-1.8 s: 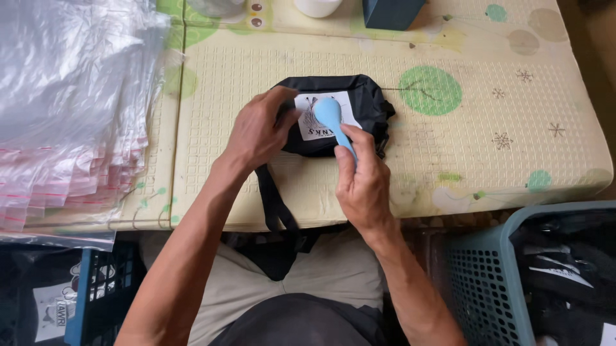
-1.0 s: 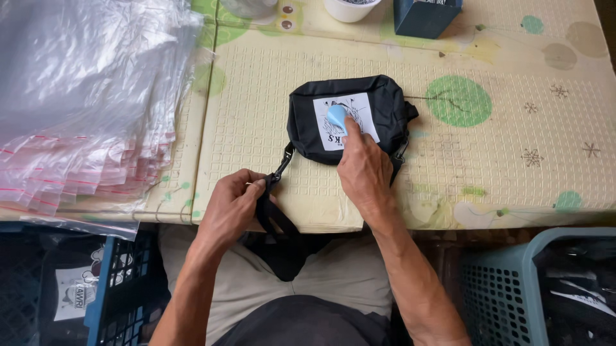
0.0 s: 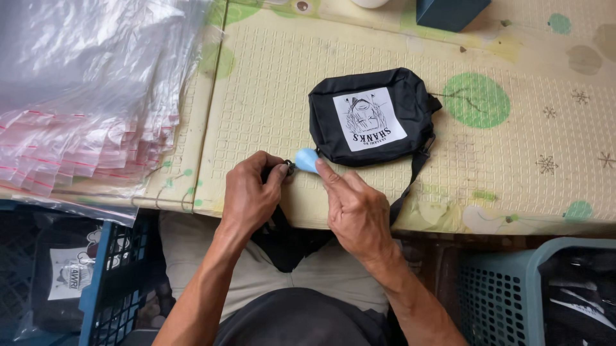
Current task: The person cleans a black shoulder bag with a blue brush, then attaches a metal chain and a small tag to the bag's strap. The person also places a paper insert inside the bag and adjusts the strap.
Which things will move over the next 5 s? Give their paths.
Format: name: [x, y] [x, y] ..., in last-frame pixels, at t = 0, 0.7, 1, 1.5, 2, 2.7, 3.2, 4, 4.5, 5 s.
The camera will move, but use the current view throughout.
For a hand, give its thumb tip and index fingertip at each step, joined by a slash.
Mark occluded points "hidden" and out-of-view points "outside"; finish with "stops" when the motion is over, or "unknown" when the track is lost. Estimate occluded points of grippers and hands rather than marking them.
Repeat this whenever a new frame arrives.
light blue brush: [323, 170] [327, 162] [329, 164] [321, 175] [478, 168] [468, 164] [463, 156] [495, 177] [460, 153] [457, 151]
left hand: [284, 167]/[286, 166] [284, 188]/[290, 187] [284, 187]/[289, 188] [283, 174]/[279, 172] [337, 157]/[331, 145] [411, 168]/[410, 154] [410, 168]/[409, 151] [420, 172]/[422, 159] [411, 145]/[416, 141] [411, 140]/[420, 137]
right hand: [328, 185]/[314, 162] [334, 172]/[317, 153] [335, 175]/[322, 155] [329, 191]/[316, 164] [481, 183]/[483, 156] [468, 169]/[458, 149] [476, 162]/[462, 142] [497, 190]/[494, 167] [460, 162]/[462, 142] [455, 164]/[449, 145]

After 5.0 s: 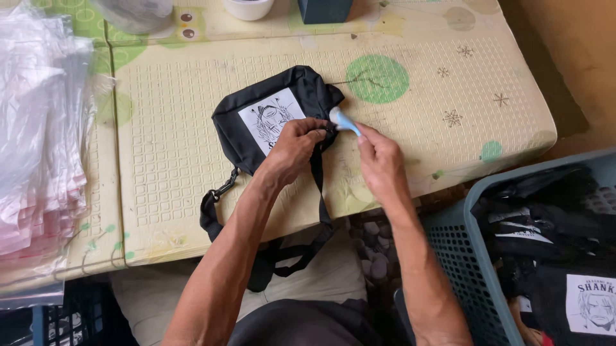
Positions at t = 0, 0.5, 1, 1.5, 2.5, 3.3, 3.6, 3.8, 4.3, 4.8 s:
black shoulder bag with white SHANKS patch: [274, 118] [276, 121] [275, 122] [267, 119] [265, 117] [265, 117] [267, 118] [268, 120] [260, 124] [258, 119]
light blue brush: [358, 132] [387, 144] [399, 115] stops
left hand: [325, 132]/[333, 126] [338, 134]/[338, 127] [291, 178]/[273, 144] [275, 171]/[264, 137] [258, 155]/[249, 137] [257, 162]/[249, 141] [246, 141]/[242, 135] [243, 140]/[240, 138] [202, 115]/[238, 134] [177, 110]/[231, 124]
right hand: [362, 144]/[352, 128] [389, 149]/[380, 129] [397, 124]/[400, 118] [308, 124]/[315, 114] [304, 132]/[309, 116] [347, 120]/[348, 107] [337, 157]/[349, 136] [326, 144]/[338, 140] [233, 179]/[239, 180] [216, 160]/[226, 157]

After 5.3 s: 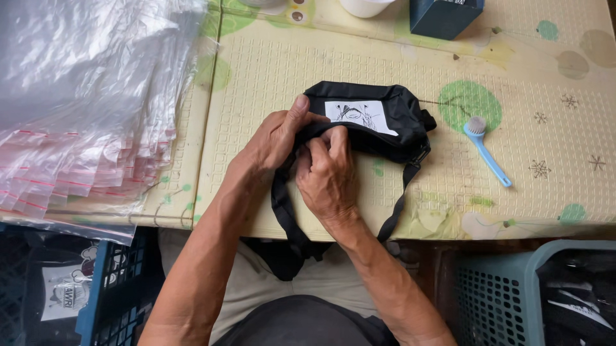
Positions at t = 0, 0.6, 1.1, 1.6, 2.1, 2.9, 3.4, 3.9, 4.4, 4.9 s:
left hand: [306, 99]/[333, 122] [314, 108]/[333, 127] [372, 157]/[358, 141] [378, 145]/[374, 145] stops
right hand: [305, 149]/[311, 154] [358, 166]/[360, 176] [411, 181]/[416, 180] [405, 155]/[414, 159] [383, 174]/[381, 156] [403, 142]/[409, 143] [396, 166]/[402, 166] [406, 138]/[439, 125] [398, 172]/[409, 170] [393, 160]/[397, 168]

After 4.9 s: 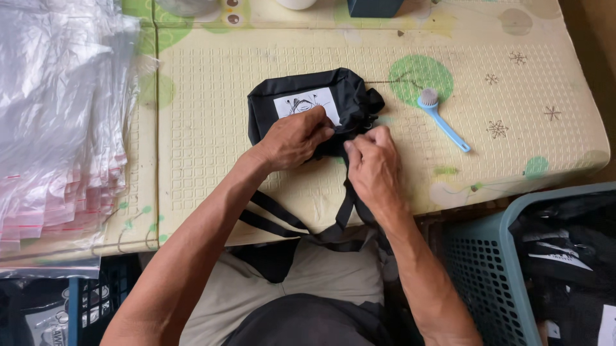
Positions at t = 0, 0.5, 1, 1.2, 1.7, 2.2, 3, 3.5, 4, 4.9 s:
left hand: [332, 130]/[326, 131] [329, 131]/[323, 136] [332, 131]/[326, 135] [329, 133]/[324, 137] [338, 139]/[333, 137] [343, 151]/[334, 149] [341, 138]/[334, 139] [340, 133]/[332, 138] stops
right hand: [349, 145]/[355, 153] [360, 134]/[365, 129] [350, 144]/[354, 129] [358, 126]/[360, 125] [350, 142]/[351, 137] [351, 104]/[366, 78] [359, 132]/[362, 132] [358, 137]/[371, 130] [358, 120]/[371, 117] [338, 142]/[348, 135]

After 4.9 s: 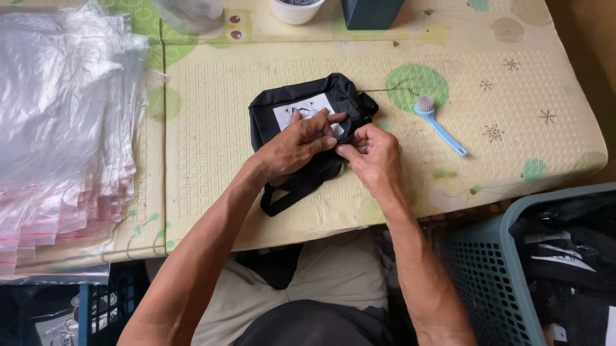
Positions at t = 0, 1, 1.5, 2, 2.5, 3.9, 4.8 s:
left hand: [338, 139]/[333, 146] [341, 142]/[348, 114] [347, 151]/[338, 107] [344, 146]/[332, 101] [348, 150]/[356, 114] [343, 136]/[333, 134] [326, 114]/[324, 126]
right hand: [338, 148]/[348, 141] [367, 134]/[368, 127] [339, 107]/[341, 93] [344, 108]/[343, 90] [358, 150]/[374, 147] [356, 141]/[369, 138] [333, 139]/[327, 132]

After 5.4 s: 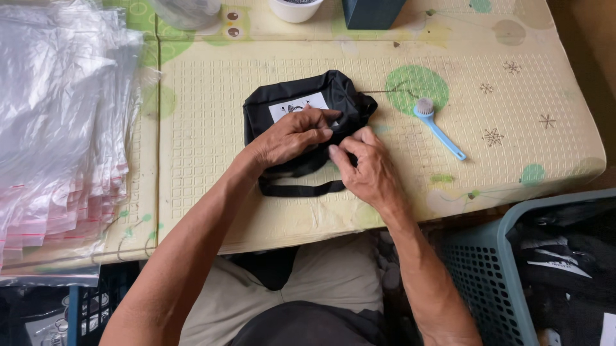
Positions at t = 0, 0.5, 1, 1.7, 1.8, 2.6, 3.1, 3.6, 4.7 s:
left hand: [331, 132]/[324, 141] [340, 152]/[330, 146] [340, 148]/[335, 148] [339, 149]/[350, 133] [339, 148]/[353, 125] [333, 137]/[352, 127] [333, 141]/[351, 126] [341, 163]/[344, 135] [351, 140]/[343, 137]
right hand: [330, 149]/[340, 159] [364, 139]/[371, 135] [354, 118]/[378, 118] [362, 136]/[362, 134] [361, 137]/[360, 137] [307, 167]/[324, 168] [328, 164]/[335, 164] [363, 148]/[374, 138] [361, 132]/[369, 125]

